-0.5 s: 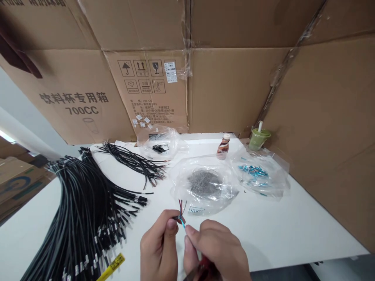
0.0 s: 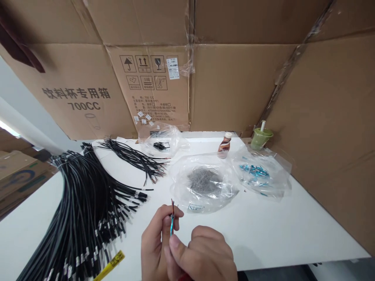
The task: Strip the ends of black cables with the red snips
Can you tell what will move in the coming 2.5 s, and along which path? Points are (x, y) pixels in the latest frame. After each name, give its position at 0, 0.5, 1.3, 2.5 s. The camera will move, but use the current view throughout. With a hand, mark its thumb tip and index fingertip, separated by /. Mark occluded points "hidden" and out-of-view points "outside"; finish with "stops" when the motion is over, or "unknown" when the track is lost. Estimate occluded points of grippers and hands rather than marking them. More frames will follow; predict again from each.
red thread snips: (188, 274) (176, 280) (189, 191) (179, 187)
black cable with exposed colored wires: (172, 218) (173, 217) (181, 237) (159, 250)
left hand: (168, 214)/(182, 221) (173, 215)/(178, 226) (179, 224)/(175, 266) (156, 251)/(145, 273)

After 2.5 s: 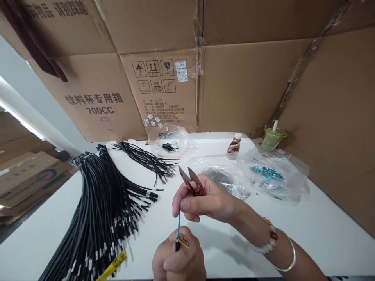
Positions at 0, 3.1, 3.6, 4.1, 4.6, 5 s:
red thread snips: (195, 186) (226, 186) (226, 193) (231, 184) (232, 191) (231, 193)
black cable with exposed colored wires: (178, 245) (190, 202) (191, 202) (202, 203) (206, 218) (207, 218)
right hand: (178, 211)/(174, 217) (202, 193)/(207, 198) (208, 199)/(207, 199) (211, 196)/(207, 192) (211, 200)/(211, 198) (209, 200)/(212, 198)

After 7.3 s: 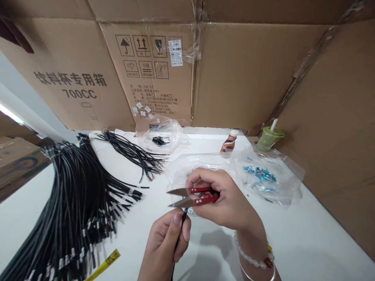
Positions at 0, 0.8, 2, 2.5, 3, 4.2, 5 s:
red thread snips: (195, 197) (187, 202) (164, 198) (168, 191) (170, 191) (180, 190) (211, 192)
black cable with exposed colored wires: (183, 218) (173, 243) (148, 243) (155, 229) (154, 229) (158, 231) (172, 239)
left hand: (180, 211)/(184, 241) (163, 212)/(166, 211) (139, 211)/(126, 204) unknown
right hand: (189, 208)/(191, 201) (173, 223)/(185, 224) (144, 213)/(150, 219) (149, 202)/(153, 208) (148, 198)/(155, 208) (158, 194)/(163, 208) (186, 208)/(183, 216)

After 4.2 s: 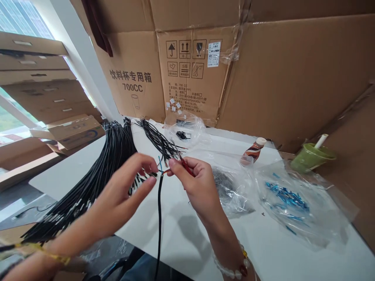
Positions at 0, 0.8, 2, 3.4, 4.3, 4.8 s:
red thread snips: (185, 165) (210, 169) (203, 177) (199, 167) (204, 167) (203, 175)
black cable with exposed colored wires: (160, 187) (168, 196) (169, 192) (172, 186) (170, 189) (164, 185)
left hand: (155, 176)/(160, 173) (166, 196)/(174, 203) (166, 194)/(176, 203) (171, 192)/(176, 200) (171, 188)/(176, 202) (166, 182)/(166, 205)
right hand: (166, 160)/(168, 174) (184, 173)/(180, 179) (182, 189)/(182, 183) (185, 170)/(177, 172) (181, 175)/(186, 166) (185, 178)/(193, 185)

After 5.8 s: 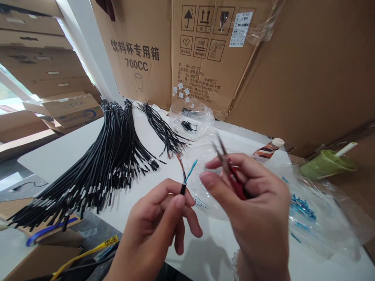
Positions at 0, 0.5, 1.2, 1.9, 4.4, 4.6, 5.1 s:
red thread snips: (230, 170) (220, 161) (233, 165) (235, 168) hidden (228, 207) (226, 205)
left hand: (187, 190)/(191, 208) (180, 192)/(191, 180) (175, 187)/(183, 186) (178, 192)/(192, 198) (197, 193)/(183, 213) (197, 192)/(180, 211) (192, 192)/(171, 213)
right hand: (194, 175)/(210, 174) (195, 167)/(199, 179) (205, 166)/(214, 163) (205, 174)/(215, 173) unknown

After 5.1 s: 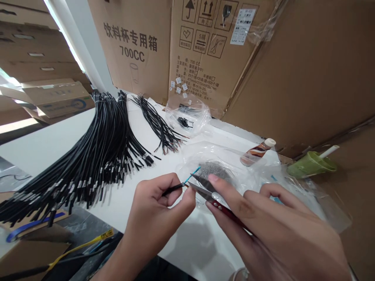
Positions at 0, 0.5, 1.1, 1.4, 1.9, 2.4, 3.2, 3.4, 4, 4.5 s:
red thread snips: (220, 201) (219, 193) (231, 181) (234, 184) (235, 184) (233, 186) (229, 184) (227, 182) (233, 184) (233, 185)
black cable with exposed colored wires: (175, 187) (177, 181) (203, 173) (209, 176) (209, 176) (209, 174) (207, 177) (207, 177) (209, 178) (209, 181)
left hand: (187, 189)/(165, 209) (189, 184)/(177, 186) (210, 177)/(196, 183) (216, 179)/(201, 181) (215, 180)/(201, 182) (215, 178)/(201, 181) (215, 182)/(200, 181) (215, 182)/(200, 182) (215, 184)/(201, 182) (218, 186)/(201, 186)
right hand: (231, 211)/(205, 178) (221, 188)/(208, 170) (235, 183)/(227, 172) (235, 183)/(229, 173) (228, 183)/(225, 174) (228, 184)/(226, 174) (230, 186)/(229, 176) (227, 187)/(229, 176) (231, 188)/(228, 179) (242, 190)/(226, 183)

